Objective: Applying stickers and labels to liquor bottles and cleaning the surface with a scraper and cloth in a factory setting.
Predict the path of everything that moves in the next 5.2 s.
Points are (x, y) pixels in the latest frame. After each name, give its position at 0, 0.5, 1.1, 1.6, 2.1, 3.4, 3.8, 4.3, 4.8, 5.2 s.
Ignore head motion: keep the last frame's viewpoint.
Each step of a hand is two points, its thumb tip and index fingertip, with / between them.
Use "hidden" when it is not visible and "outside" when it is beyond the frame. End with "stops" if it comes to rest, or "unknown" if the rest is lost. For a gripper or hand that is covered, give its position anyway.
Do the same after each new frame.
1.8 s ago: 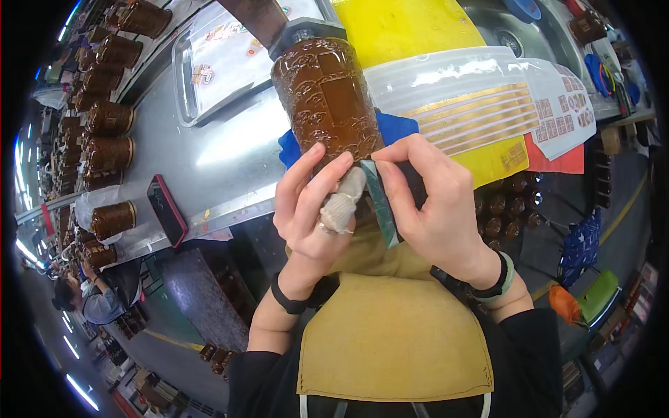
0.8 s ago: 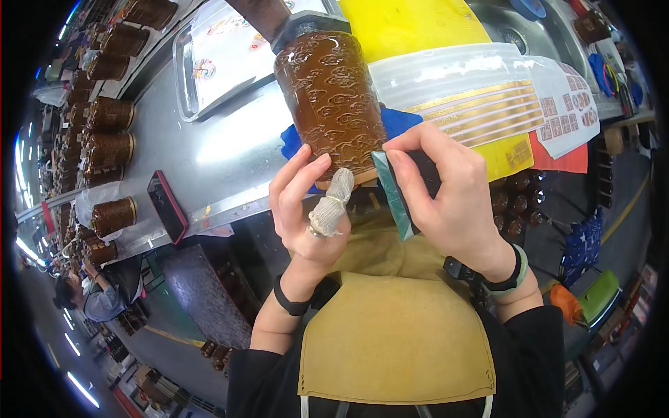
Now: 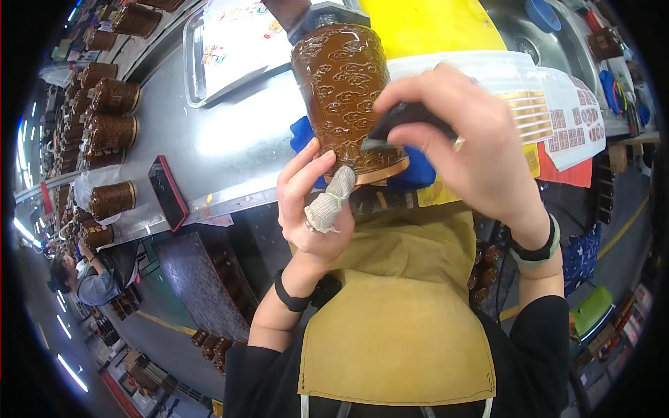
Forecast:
black and green scraper: (403, 123) (406, 115) (438, 113) (420, 157) (430, 100) hidden hidden (473, 87) (416, 63) (425, 97)
square gold character sticker: hidden hidden hidden hidden hidden hidden hidden (403, 97) (361, 96) (360, 105)
left hand: (341, 173)/(321, 154) (342, 171)/(317, 153) (353, 177)/(340, 152) (362, 176)/(315, 131) (338, 169)/(302, 129) (342, 161)/(307, 108) (340, 160)/(304, 107) (364, 158)/(304, 101) (354, 106)/(316, 65) (335, 94)/(309, 63)
right hand: (408, 131)/(392, 107) (418, 122)/(405, 100) (435, 116)/(431, 87) (422, 153)/(411, 124) (428, 121)/(421, 92) (567, 104)/(573, 93) (546, 78)/(543, 66) (424, 91)/(427, 75) (379, 76)/(386, 56) (372, 94)/(390, 81)

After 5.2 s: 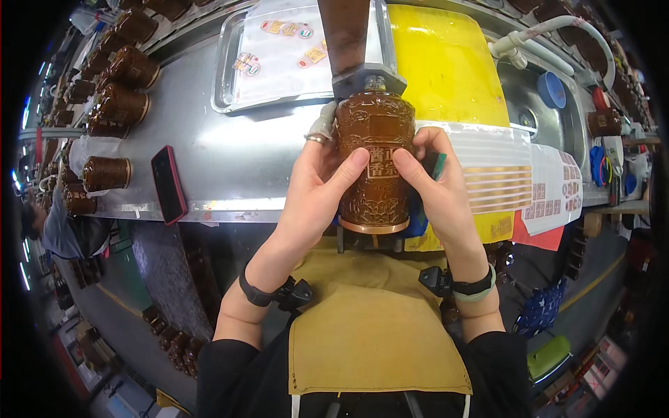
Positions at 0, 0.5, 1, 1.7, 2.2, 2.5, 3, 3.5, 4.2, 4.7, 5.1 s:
black and green scraper: (436, 167) (434, 186) (436, 171) (438, 170) (438, 171) (420, 186) (408, 164) (393, 140) (393, 143) (393, 146) (468, 187)
left hand: (366, 150)/(344, 108) (372, 150)/(345, 108) (374, 162)/(343, 111) (369, 162)/(341, 115) (371, 161)/(341, 113) (377, 167)/(343, 113) (376, 181)/(330, 119) (236, 163)/(277, 121) (246, 177)/(290, 128) (274, 206)/(309, 145) (372, 220)/(375, 215)
right hand: (394, 156)/(410, 145) (407, 150)/(413, 148) (395, 159)/(414, 148) (394, 163)/(412, 149) (394, 163)/(412, 149) (409, 159)/(424, 138) (409, 144)/(385, 124) (406, 181)/(390, 181) (384, 101)/(373, 85) (425, 163)/(418, 160) (478, 174)/(492, 156)

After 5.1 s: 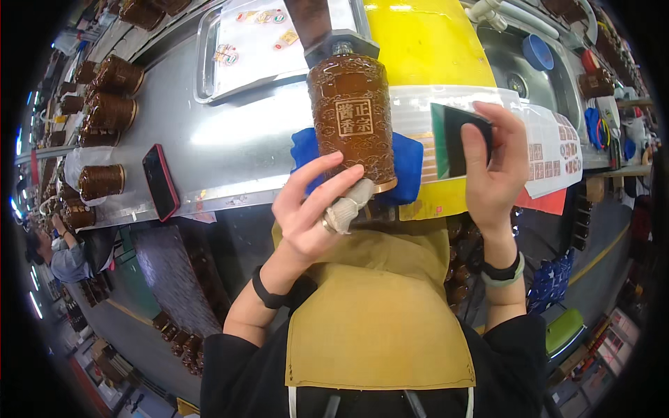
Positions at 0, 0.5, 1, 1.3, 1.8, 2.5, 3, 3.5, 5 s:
brown embossed liquor bottle: (351, 120) (351, 122) (351, 124) (353, 123) (356, 121) (350, 123) (350, 124) (350, 132) (138, 150)
black and green scraper: (456, 141) (413, 197) (397, 204) (392, 205) (381, 211) (415, 148) (471, 138) (502, 174) hidden
square gold character sticker: (354, 117) (326, 118) (328, 120) (329, 120) (332, 118) (325, 120) hidden hidden hidden
left hand: (360, 189)/(361, 181) (342, 188)/(335, 178) (339, 185)/(342, 181) (339, 186)/(343, 182) (342, 187)/(344, 183) (340, 188)/(335, 176) (328, 192)/(299, 150) (333, 102)/(341, 100) (124, 148)/(118, 125)
right hand: (465, 127)/(476, 106) (420, 171)/(421, 165) (401, 181)/(408, 175) (395, 183)/(402, 176) (390, 192)/(391, 183) (406, 170)/(401, 140) (472, 137)/(484, 113) (499, 140)/(493, 133) (482, 284)/(484, 282)

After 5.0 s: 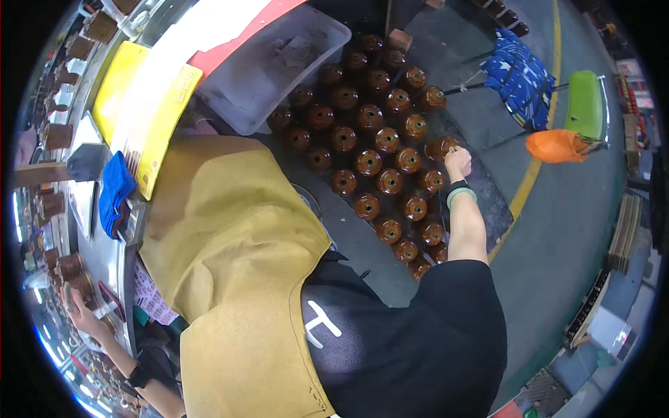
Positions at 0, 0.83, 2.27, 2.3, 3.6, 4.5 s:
brown embossed liquor bottle: hidden hidden hidden hidden (51, 190) (66, 251)
brown embossed liquor bottle: hidden hidden hidden hidden (77, 63) (98, 23)
left hand: (73, 291)/(66, 283) (94, 303)/(89, 298) (73, 287)/(46, 239) (71, 307)/(34, 234) (53, 172)/(43, 191) (66, 236)/(57, 246)
right hand: (451, 151)/(453, 147) (436, 148)/(438, 148) (416, 93)/(425, 89) (412, 87)/(420, 82) (87, 48)/(73, 40) (107, 27)/(93, 19)

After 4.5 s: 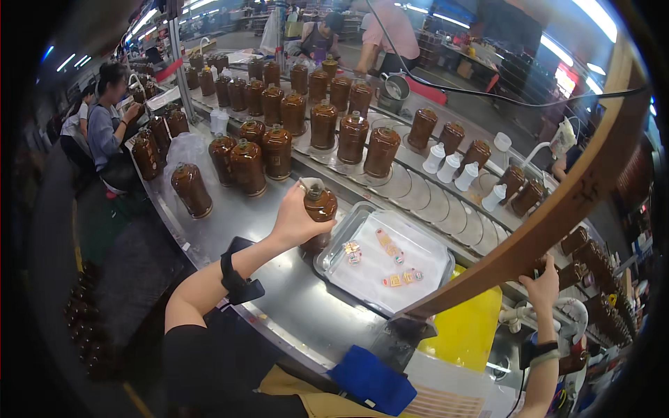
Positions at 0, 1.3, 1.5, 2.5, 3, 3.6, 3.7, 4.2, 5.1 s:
black and green scraper: hidden (462, 382) (453, 381) (420, 375) (432, 402) (458, 369) (464, 347) (464, 358) (462, 386)
brown embossed liquor bottle: (317, 217) (296, 236) stops
brown embossed liquor bottle: (535, 266) (408, 373) (396, 372) (397, 366) stops
long gold-lettered label: (402, 278) (402, 278) (402, 278) (402, 278) (402, 278) (402, 278) (402, 278) (401, 279) (430, 383)
left hand: (334, 219)/(323, 185) (380, 404)/(410, 354) (394, 379)/(395, 357) (385, 407)/(405, 356) (380, 385)/(397, 342) (376, 388)/(389, 338) (379, 389)/(393, 339) (384, 389)/(401, 341) (374, 390)/(393, 347)
right hand: (526, 281)/(543, 257) (423, 393)/(457, 363) (397, 386)/(439, 354) (409, 373)/(427, 351) (422, 387)/(428, 369) (445, 360)/(449, 358) (453, 338)/(454, 336) (405, 290)/(394, 269) (439, 379)/(446, 362)

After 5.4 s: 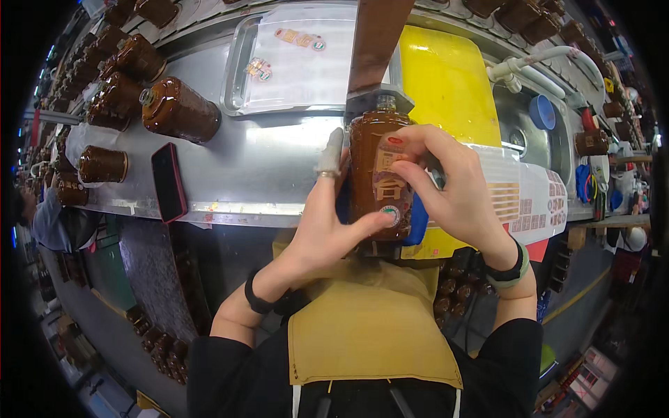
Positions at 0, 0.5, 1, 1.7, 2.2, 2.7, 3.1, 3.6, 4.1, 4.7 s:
black and green scraper: (431, 167) (435, 142) (435, 135) (435, 135) (442, 175) (438, 187) (439, 184) (431, 181) (411, 174) (380, 163)
long gold-lettered label: (390, 180) (392, 172) (389, 168) (389, 168) (389, 167) (388, 165) (388, 166) (388, 165) (388, 174) (388, 179)
left hand: (394, 232)/(347, 132) (391, 202)/(359, 139) (394, 203)/(357, 138) (393, 202)/(361, 142) (379, 178)/(347, 126) (379, 172)/(347, 123) (377, 173)/(347, 123) (380, 174)/(347, 124) (398, 199)/(354, 131) (346, 155)/(355, 130)
right hand: (401, 166)/(398, 137) (390, 135)/(402, 120) (384, 129)/(400, 118) (383, 132)/(400, 118) (407, 147)/(414, 121) (395, 180)/(419, 132) (402, 175)/(417, 132) (407, 172)/(420, 132) (411, 166)/(384, 144) (395, 151)/(383, 126)

